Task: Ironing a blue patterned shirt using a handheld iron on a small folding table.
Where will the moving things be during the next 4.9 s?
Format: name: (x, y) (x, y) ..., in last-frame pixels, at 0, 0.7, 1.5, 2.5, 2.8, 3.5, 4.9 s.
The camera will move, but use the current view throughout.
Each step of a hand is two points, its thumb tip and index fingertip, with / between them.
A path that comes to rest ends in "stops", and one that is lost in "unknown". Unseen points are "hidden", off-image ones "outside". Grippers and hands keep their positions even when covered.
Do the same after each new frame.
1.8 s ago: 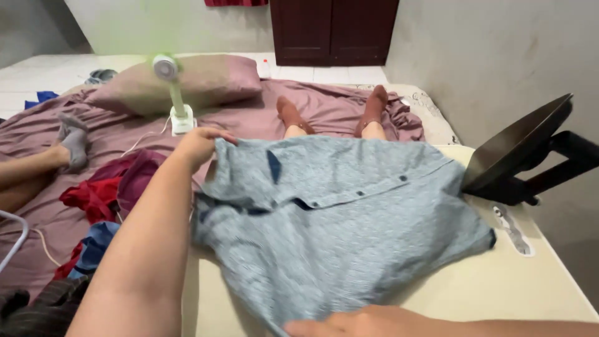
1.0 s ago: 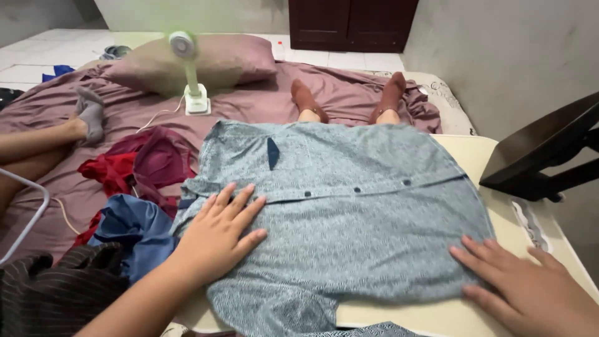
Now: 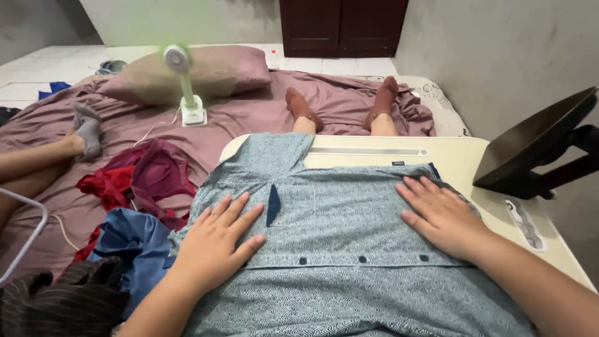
blue patterned shirt: (337, 248) (340, 248) (342, 250) (334, 254) (327, 258) (335, 253) (334, 253)
black clothes iron: (543, 152) (543, 152) (543, 152) (326, 221) (317, 205) (330, 197) (330, 197)
left hand: (261, 240)/(259, 204) (312, 223)/(308, 185) (298, 209)/(301, 189) (249, 196)/(248, 174) (260, 203)/(261, 175) (262, 205)/(263, 182) (263, 207)/(263, 182)
right hand: (404, 214)/(399, 184) (400, 199)/(399, 171) unknown

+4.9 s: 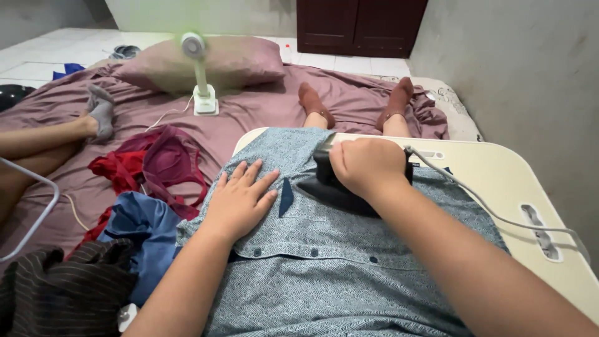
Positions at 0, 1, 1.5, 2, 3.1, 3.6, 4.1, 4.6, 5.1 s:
black clothes iron: (343, 189) (419, 211) (440, 212) (470, 205) (362, 224) (390, 231) (433, 228) (446, 246) (441, 236)
right hand: (337, 145)/(349, 161) (420, 169)/(432, 185) (446, 167)/(455, 182) (478, 154)/(485, 170) (356, 181)/(370, 195) (388, 191)/(399, 203) (442, 187)/(452, 204) (457, 203)/(469, 221) (454, 191)/(464, 210)

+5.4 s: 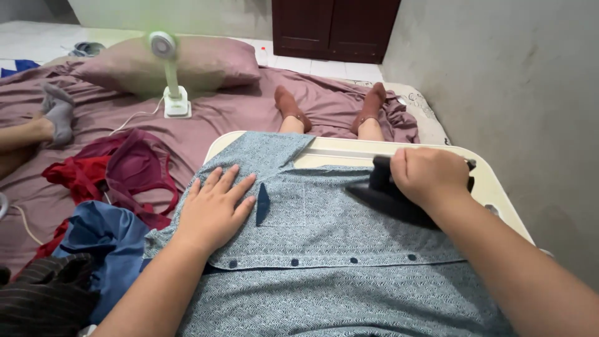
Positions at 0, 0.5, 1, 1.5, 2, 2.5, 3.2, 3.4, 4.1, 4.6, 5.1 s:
black clothes iron: (398, 197) (390, 187) (388, 186) (377, 188) (338, 184) (350, 184) (401, 192) (417, 193) (445, 202) (440, 193) (314, 224)
right hand: (399, 153)/(408, 169) (393, 140)/(404, 159) (390, 140)/(400, 158) (375, 145)/(384, 159) (333, 139)/(344, 152) (346, 140)/(356, 149) (405, 145)/(415, 160) (421, 145)/(428, 161) (460, 154)/(466, 170) (445, 143)/(450, 160) (304, 184)/(318, 193)

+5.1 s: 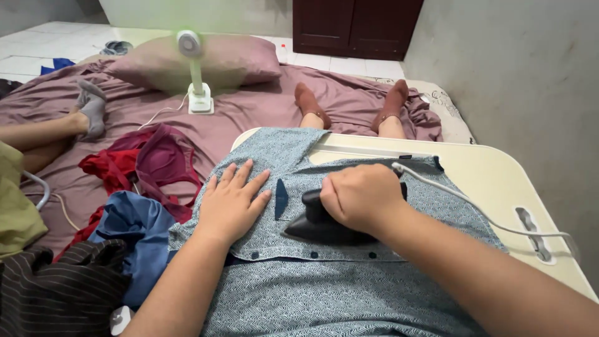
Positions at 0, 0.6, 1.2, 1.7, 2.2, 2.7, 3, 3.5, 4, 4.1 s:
black clothes iron: (334, 223) (354, 228) (409, 224) (438, 239) (477, 226) (468, 198) (481, 187) (532, 149) (543, 148) (539, 142)
right hand: (324, 182)/(338, 192) (349, 185)/(362, 195) (411, 191)/(421, 200) (449, 194)/(461, 211) (495, 176)/(501, 195) (486, 147)/(491, 167) (497, 134)/(499, 155) outside/(582, 134) outside/(582, 158) outside/(579, 155)

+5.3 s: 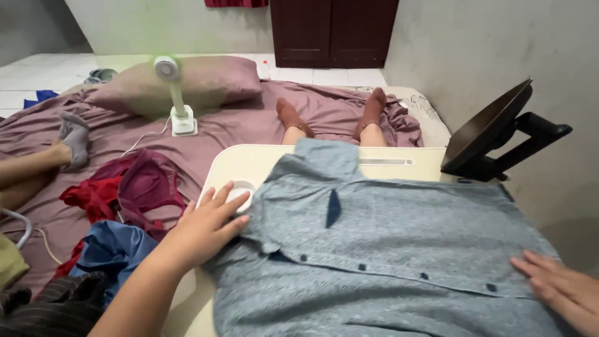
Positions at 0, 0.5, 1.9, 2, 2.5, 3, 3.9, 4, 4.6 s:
blue patterned shirt: (379, 257) (386, 256) (371, 260) (370, 260) (372, 263) (366, 264) (367, 263) (365, 262) (366, 268)
black clothes iron: (494, 137) (494, 137) (314, 200) (312, 194) (309, 197) (318, 198) (325, 204) (323, 209) (313, 226)
left hand: (244, 221)/(246, 194) (257, 250)/(262, 223) (246, 224)/(236, 210) (244, 224)/(241, 212) (240, 226)/(244, 215) (238, 226)/(241, 217) (233, 224)/(238, 216) stops
right hand: (533, 283)/(513, 261) (569, 204)/(575, 182) (312, 188)/(306, 173) (312, 179)/(310, 166) (312, 177)/(311, 161) (321, 178)/(318, 160) (327, 183)/(323, 163) (325, 191)/(319, 171) (316, 209)/(306, 185)

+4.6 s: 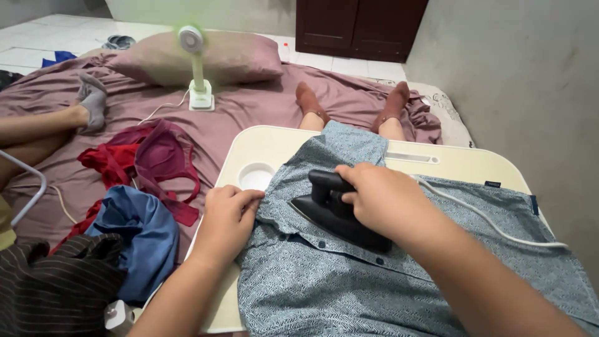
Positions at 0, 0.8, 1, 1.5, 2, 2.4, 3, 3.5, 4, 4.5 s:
black clothes iron: (337, 214) (332, 194) (329, 214) (330, 212) (327, 213) (333, 217) (349, 222) (331, 219) (327, 197) (326, 194)
left hand: (257, 203)/(261, 195) (257, 203)/(262, 195) (257, 202)/(262, 194) (258, 200)/(253, 193) stops
right hand: (345, 197)/(336, 172) (340, 175)/(336, 152) (335, 195)/(325, 168) (334, 199)/(324, 171) (330, 201)/(319, 171) (340, 205)/(328, 174) (355, 218)/(333, 187) (342, 206)/(332, 177) (334, 182)/(327, 158) (329, 174)/(321, 147)

